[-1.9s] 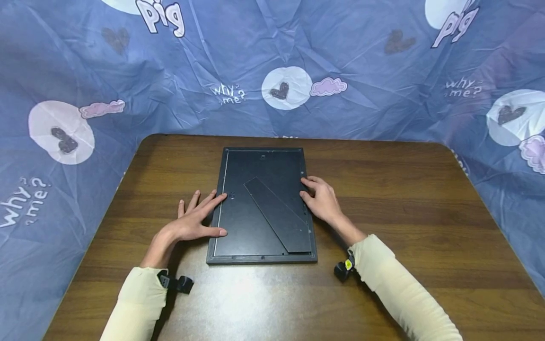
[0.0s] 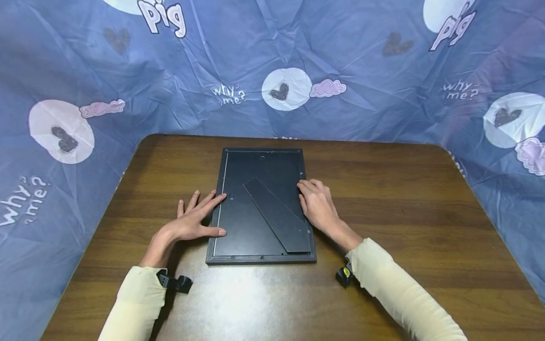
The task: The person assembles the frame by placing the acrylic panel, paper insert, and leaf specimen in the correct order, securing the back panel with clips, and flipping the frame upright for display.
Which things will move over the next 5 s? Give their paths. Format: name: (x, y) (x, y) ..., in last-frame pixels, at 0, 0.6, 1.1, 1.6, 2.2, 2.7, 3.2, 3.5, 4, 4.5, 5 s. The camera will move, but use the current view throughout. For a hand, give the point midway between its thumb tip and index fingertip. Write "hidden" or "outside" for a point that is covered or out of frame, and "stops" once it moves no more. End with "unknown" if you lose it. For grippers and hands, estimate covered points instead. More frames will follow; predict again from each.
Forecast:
right hand: (295, 188) (295, 189) (295, 190) (295, 190) (295, 190) (295, 190) (298, 196) (300, 200) (301, 205) stops

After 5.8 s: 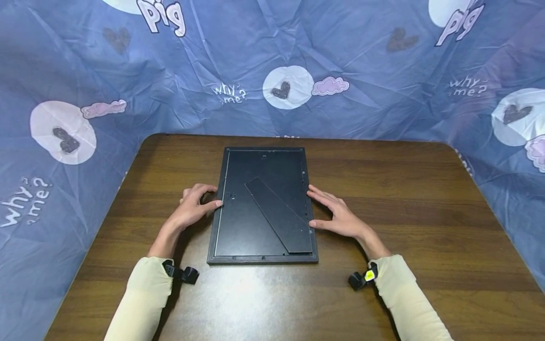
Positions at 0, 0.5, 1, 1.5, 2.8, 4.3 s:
left hand: (220, 195) (221, 196) (222, 197) (223, 197) (223, 175) (224, 173)

